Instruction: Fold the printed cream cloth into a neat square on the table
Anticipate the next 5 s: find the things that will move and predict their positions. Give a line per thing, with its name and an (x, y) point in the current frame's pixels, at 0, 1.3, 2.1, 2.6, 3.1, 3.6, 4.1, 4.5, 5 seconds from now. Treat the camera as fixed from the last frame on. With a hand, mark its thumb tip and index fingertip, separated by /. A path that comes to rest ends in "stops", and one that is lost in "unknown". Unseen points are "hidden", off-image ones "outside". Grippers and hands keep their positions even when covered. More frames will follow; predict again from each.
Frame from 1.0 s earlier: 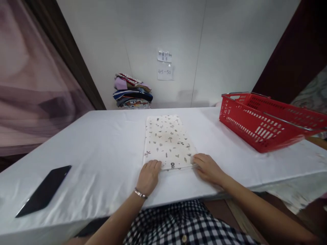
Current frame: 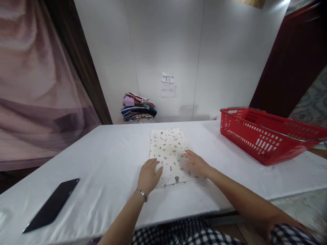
left hand: (160, 169)/(160, 164) (161, 172)/(158, 164) (160, 173)/(159, 165) (160, 174)/(158, 165) (159, 176)/(158, 164) (160, 174)/(159, 165) (157, 174)/(157, 166) (144, 189)/(153, 179) (144, 185)/(155, 177)
right hand: (187, 162)/(183, 155) (189, 145)/(190, 147) (177, 146)/(179, 140) (176, 141)/(180, 138) (175, 135)/(178, 132) (178, 146)/(181, 142) (195, 172)/(194, 162) (207, 183)/(201, 170) (209, 180)/(199, 173)

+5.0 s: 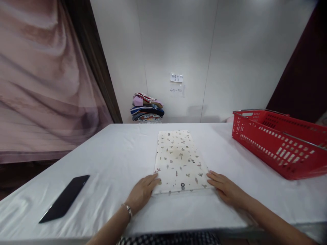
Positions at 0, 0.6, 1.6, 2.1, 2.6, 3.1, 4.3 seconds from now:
left hand: (149, 188)/(160, 181) (160, 183)/(164, 176) unknown
right hand: (218, 189)/(207, 181) (201, 194)/(192, 178) unknown

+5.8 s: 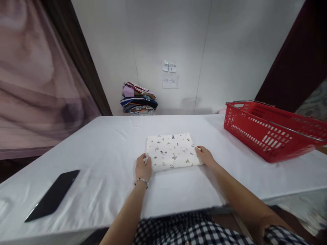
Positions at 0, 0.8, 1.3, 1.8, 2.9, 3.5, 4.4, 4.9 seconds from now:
printed cream cloth: (172, 151) (172, 151) (175, 152) (163, 153) (159, 150) stops
left hand: (149, 158)/(145, 154) (149, 157)/(145, 153) (152, 157)/(144, 155) (140, 144)/(136, 138) unknown
right hand: (196, 148)/(196, 147) (186, 140)/(193, 136) (187, 139)/(192, 136) (184, 151)/(188, 146) (177, 150)/(180, 146) (180, 152)/(179, 146) (177, 159)/(171, 157) (180, 157)/(173, 154)

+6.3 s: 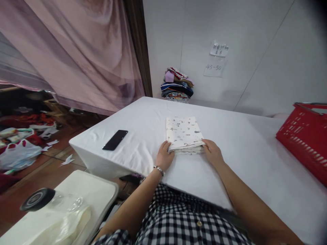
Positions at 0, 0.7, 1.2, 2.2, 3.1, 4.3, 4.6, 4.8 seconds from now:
left hand: (172, 151)/(171, 143) (172, 145)/(173, 143) (174, 148)/(170, 137) (169, 152)/(177, 145) (181, 140)/(179, 133) (175, 135)/(174, 129) stops
right hand: (205, 146)/(201, 141) (200, 149)/(197, 144) (203, 146)/(200, 142) (201, 150)/(197, 145) (184, 134)/(188, 127) (183, 124)/(186, 120) (176, 121)/(179, 117) (166, 122)/(167, 118)

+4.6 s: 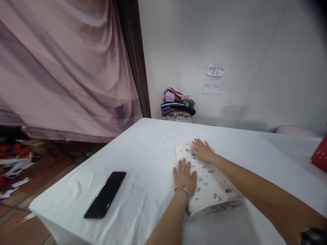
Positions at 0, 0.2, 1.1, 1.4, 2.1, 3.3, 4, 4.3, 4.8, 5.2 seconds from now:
printed cream cloth: (205, 178) (205, 179) (204, 174) (205, 174) (197, 164) (199, 166) (198, 163) stops
left hand: (195, 173)/(190, 163) (194, 173)/(190, 162) (189, 166)/(183, 159) (185, 166)/(177, 160) (178, 158)/(173, 153) (214, 186)/(214, 183) (215, 189)/(212, 181) (213, 182)/(209, 188) (212, 187)/(213, 181) (211, 183)/(211, 183)
right hand: (190, 150)/(191, 143) (178, 154)/(177, 146) (219, 165)/(221, 155) (228, 171)/(230, 165) (214, 180)/(214, 171) (217, 187)/(216, 185) (217, 186)/(217, 188) (215, 187)/(215, 187) (214, 187)/(216, 192) (217, 189)/(219, 194)

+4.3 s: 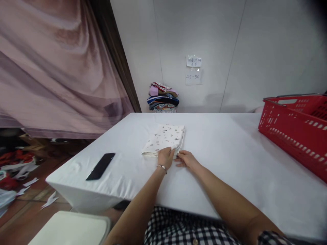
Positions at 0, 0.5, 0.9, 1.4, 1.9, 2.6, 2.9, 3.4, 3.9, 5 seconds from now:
left hand: (174, 150)/(173, 155) (174, 153)/(176, 150) (173, 151)/(174, 151) (173, 151)/(173, 153) (174, 155)/(175, 149) (171, 147)/(172, 146) (170, 147)/(172, 145) (169, 145)/(170, 144) (168, 143)/(170, 141) (169, 146)/(171, 142)
right hand: (176, 153)/(177, 154) (176, 154)/(177, 157) (177, 155)/(179, 158) (177, 155)/(178, 157) (177, 155)/(176, 157) (177, 155)/(178, 154) (170, 156)/(172, 151) (172, 147)/(175, 145) (172, 147)/(172, 148) (172, 151)/(178, 147)

